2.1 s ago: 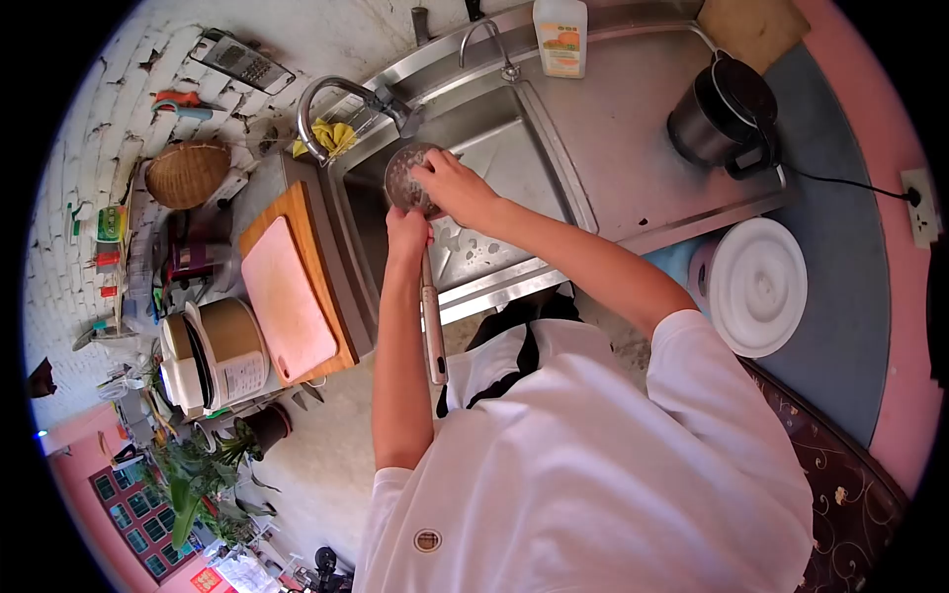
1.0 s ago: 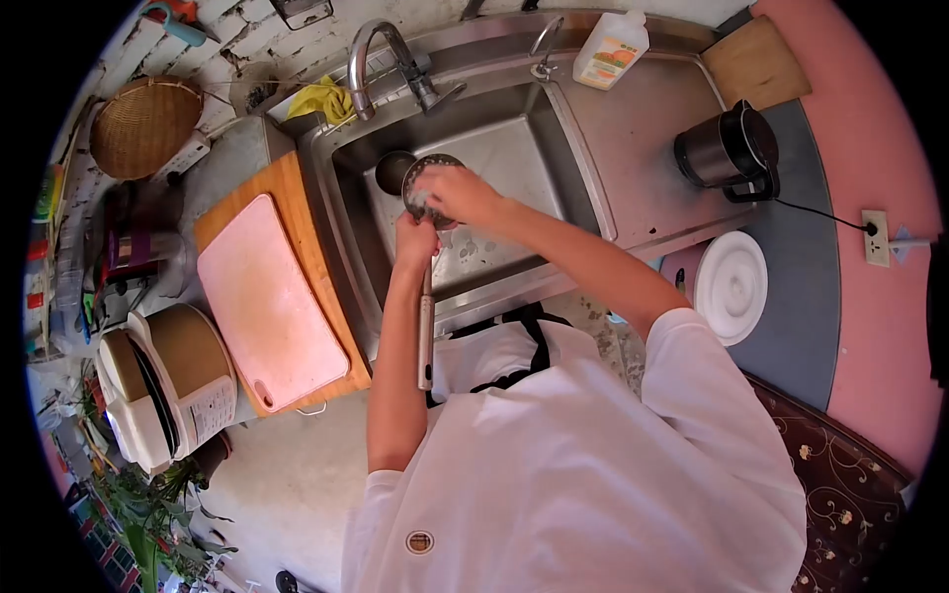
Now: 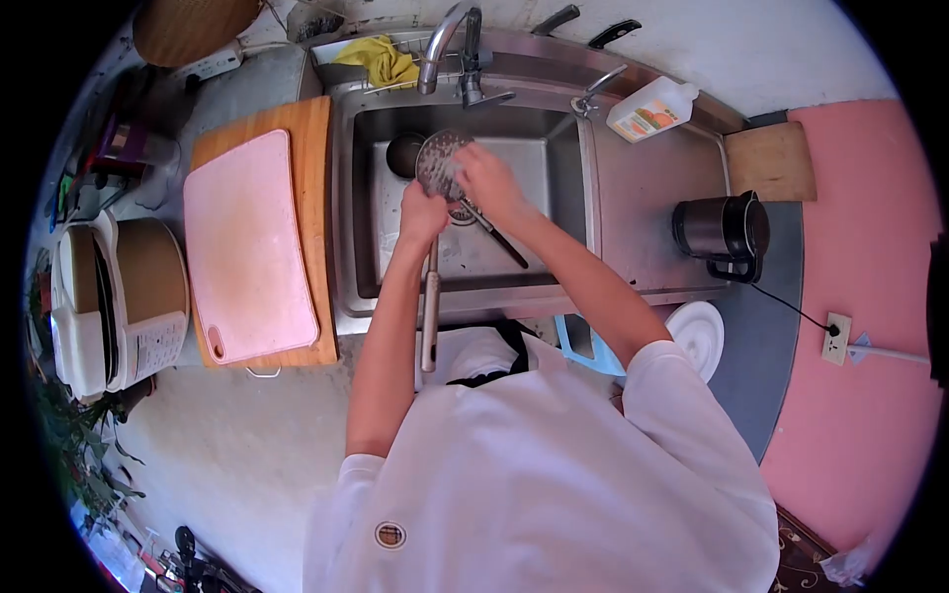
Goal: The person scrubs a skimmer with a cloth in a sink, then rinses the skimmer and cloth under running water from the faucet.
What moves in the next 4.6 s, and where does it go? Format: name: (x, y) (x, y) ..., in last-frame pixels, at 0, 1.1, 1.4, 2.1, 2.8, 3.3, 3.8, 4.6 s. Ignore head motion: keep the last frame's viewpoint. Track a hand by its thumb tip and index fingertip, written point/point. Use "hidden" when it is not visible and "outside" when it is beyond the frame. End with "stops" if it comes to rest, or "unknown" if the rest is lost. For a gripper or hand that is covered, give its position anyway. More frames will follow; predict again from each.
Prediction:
long-handled metal skimmer: (439, 166) (424, 168) (429, 172) (396, 139) (417, 170) (432, 172) (438, 181) (455, 181)
small grey scrubbing cloth: (457, 172) (427, 172) (449, 160) (450, 163) (463, 153) (463, 179) (455, 177) (472, 173)
left hand: (433, 200)/(439, 192) (424, 196)/(431, 193) (422, 201)/(429, 197) (376, 171)/(381, 160) (417, 183)/(423, 187) (420, 161)/(418, 156) (427, 166)/(428, 154) (444, 162)/(443, 153)
right hand: (456, 190)/(451, 178) (437, 176)/(431, 165) (454, 172)/(444, 160) (452, 180)/(441, 170) (443, 164)/(453, 148) (464, 186)/(464, 175) (461, 186)/(459, 177) (477, 184)/(479, 177)

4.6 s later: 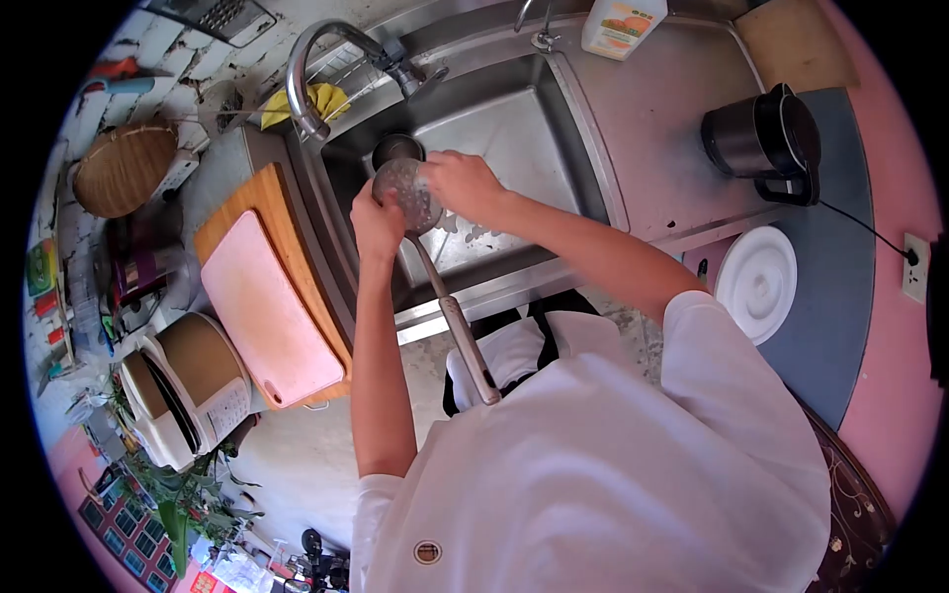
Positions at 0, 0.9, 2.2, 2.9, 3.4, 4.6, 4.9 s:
long-handled metal skimmer: (408, 196) (396, 191) (384, 215) (370, 224) stops
small grey scrubbing cloth: (424, 178) (434, 154) (411, 210) (390, 239) (391, 244) (397, 251) (395, 237)
left hand: (386, 183)/(384, 173) (380, 185)/(379, 172) (359, 224)/(361, 208) (369, 244)/(368, 229) stops
right hand: (434, 187)/(433, 179) (427, 159)/(426, 147) (421, 230)/(411, 217) (399, 235)/(393, 227) (404, 254)/(397, 246) (402, 258)/(399, 245) (404, 242)/(403, 229)

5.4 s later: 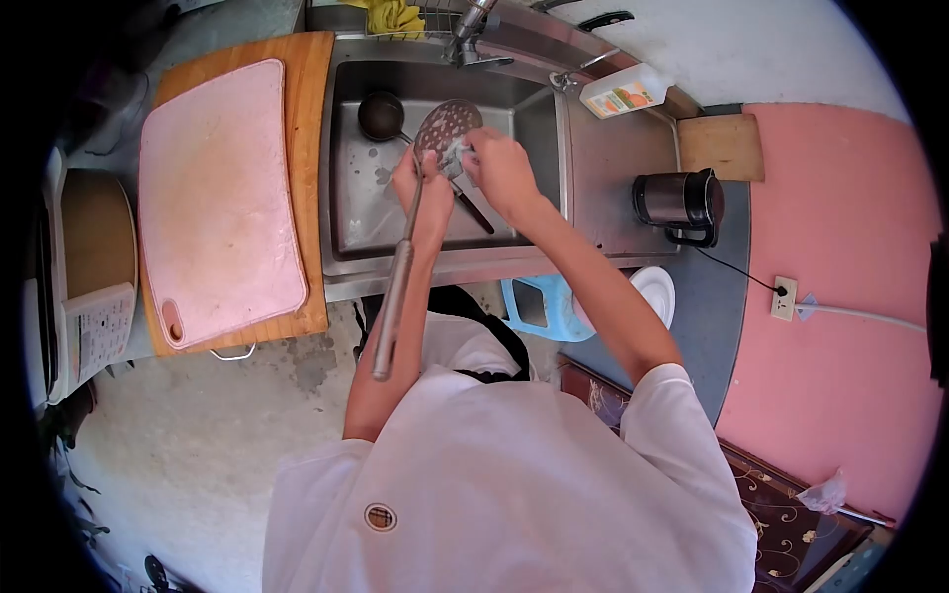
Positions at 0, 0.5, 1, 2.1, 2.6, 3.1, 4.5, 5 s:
long-handled metal skimmer: (445, 135) (442, 125) (438, 124) (433, 113) (441, 113) (405, 131) (424, 130) (405, 137)
small grey scrubbing cloth: (454, 156) (449, 151) (438, 159) (466, 140) (468, 132) (438, 162) (435, 171) (425, 170)
left hand: (428, 150)/(432, 139) (424, 146)/(431, 138) (422, 142)/(428, 136) (417, 133)/(400, 132) (442, 132)/(424, 125) (420, 143)/(405, 137) (408, 152)/(410, 157) (395, 155)/(399, 158)
right hand: (463, 162)/(466, 156) (462, 162)/(464, 150) (450, 172)/(450, 160) (465, 166)/(460, 145) (477, 144)/(479, 123) (434, 164)/(441, 148) (442, 170)/(439, 153) (429, 166)/(426, 151)

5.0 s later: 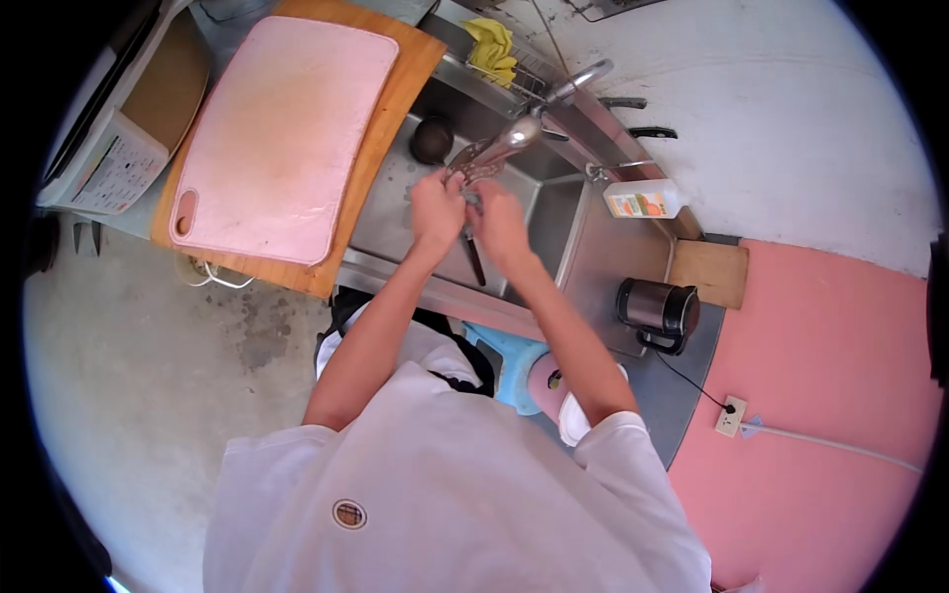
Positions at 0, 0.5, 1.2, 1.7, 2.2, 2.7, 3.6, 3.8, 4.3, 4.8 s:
long-handled metal skimmer: (470, 163) (478, 163) (489, 151) (493, 143) (481, 135) (488, 141) (492, 140) (491, 144) (487, 145) (479, 156)
small grey scrubbing cloth: (473, 199) (472, 199) (476, 195) (492, 186) (502, 176) (506, 164) (490, 172) (484, 177) (485, 175) (499, 169)
left hand: (456, 174)/(456, 179) (460, 175)/(457, 176) (472, 162)/(468, 166) (476, 149)/(472, 155) (472, 143)/(470, 146) (474, 147)/(472, 149) (479, 152)/(476, 158) (476, 157)/(474, 162) stops
right hand: (478, 197)/(481, 183) (476, 201)/(480, 186) (479, 196)/(484, 182) (489, 189)/(492, 178) (497, 182)/(503, 166) (510, 170)/(514, 159) (492, 183)/(495, 165) (488, 187)/(490, 172) (495, 176)/(499, 161) (491, 183)/(495, 170)

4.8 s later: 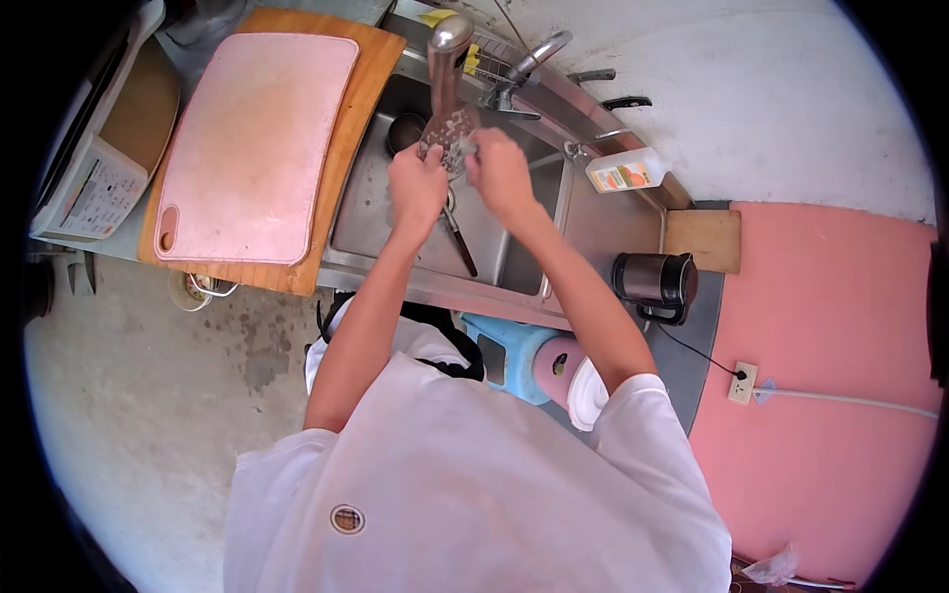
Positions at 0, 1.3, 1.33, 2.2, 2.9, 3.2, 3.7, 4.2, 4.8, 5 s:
long-handled metal skimmer: (448, 138) (458, 121) (458, 124) (455, 140) (521, 162) (520, 164) (461, 173) (453, 164) stops
small grey scrubbing cloth: (469, 148) (458, 152) (454, 167) (496, 153) (517, 189) (517, 186) (473, 201) (463, 191) (449, 202) (460, 187)
left hand: (439, 144)/(438, 147) (441, 141)/(439, 143) (441, 141)/(439, 143) (442, 144)/(440, 142) (488, 177)/(488, 172) (489, 186)/(490, 177) (452, 194)/(452, 176) (446, 183)/(445, 165) (433, 171)/(433, 157) (440, 175)/(440, 161)
right hand: (463, 162)/(465, 149) (462, 164)/(463, 152) (461, 167)/(461, 154) (495, 144)/(503, 132) (516, 177)/(514, 168) (512, 184)/(515, 178) (480, 217)/(476, 203) (476, 195)/(472, 184) (455, 207)/(449, 194) (470, 194)/(468, 181)

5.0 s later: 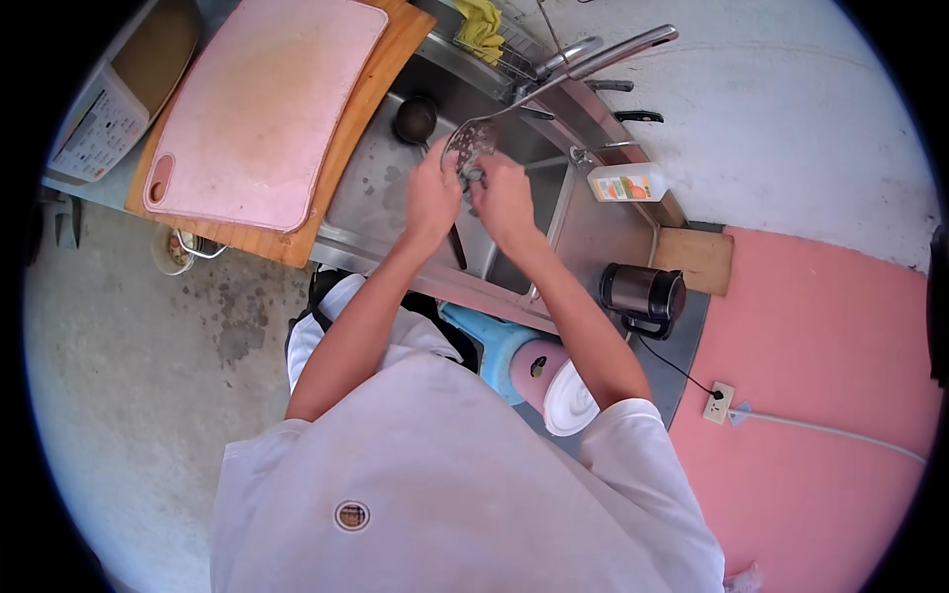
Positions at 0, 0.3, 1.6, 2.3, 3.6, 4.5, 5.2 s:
small grey scrubbing cloth: (473, 173) (468, 192) (507, 185) (479, 186) (486, 168) (515, 157) (490, 162)
left hand: (455, 158)/(456, 145) (456, 158)/(458, 144) (458, 152)/(457, 139) (461, 153)/(463, 140) (459, 161)/(460, 158) (453, 138)/(451, 128) (467, 156)/(469, 149)
right hand: (481, 182)/(481, 169) (476, 196)/(476, 185) (505, 184)/(508, 171) (483, 191)/(482, 180) (492, 174)/(492, 160) (506, 149)/(510, 147) (496, 171)/(499, 154)

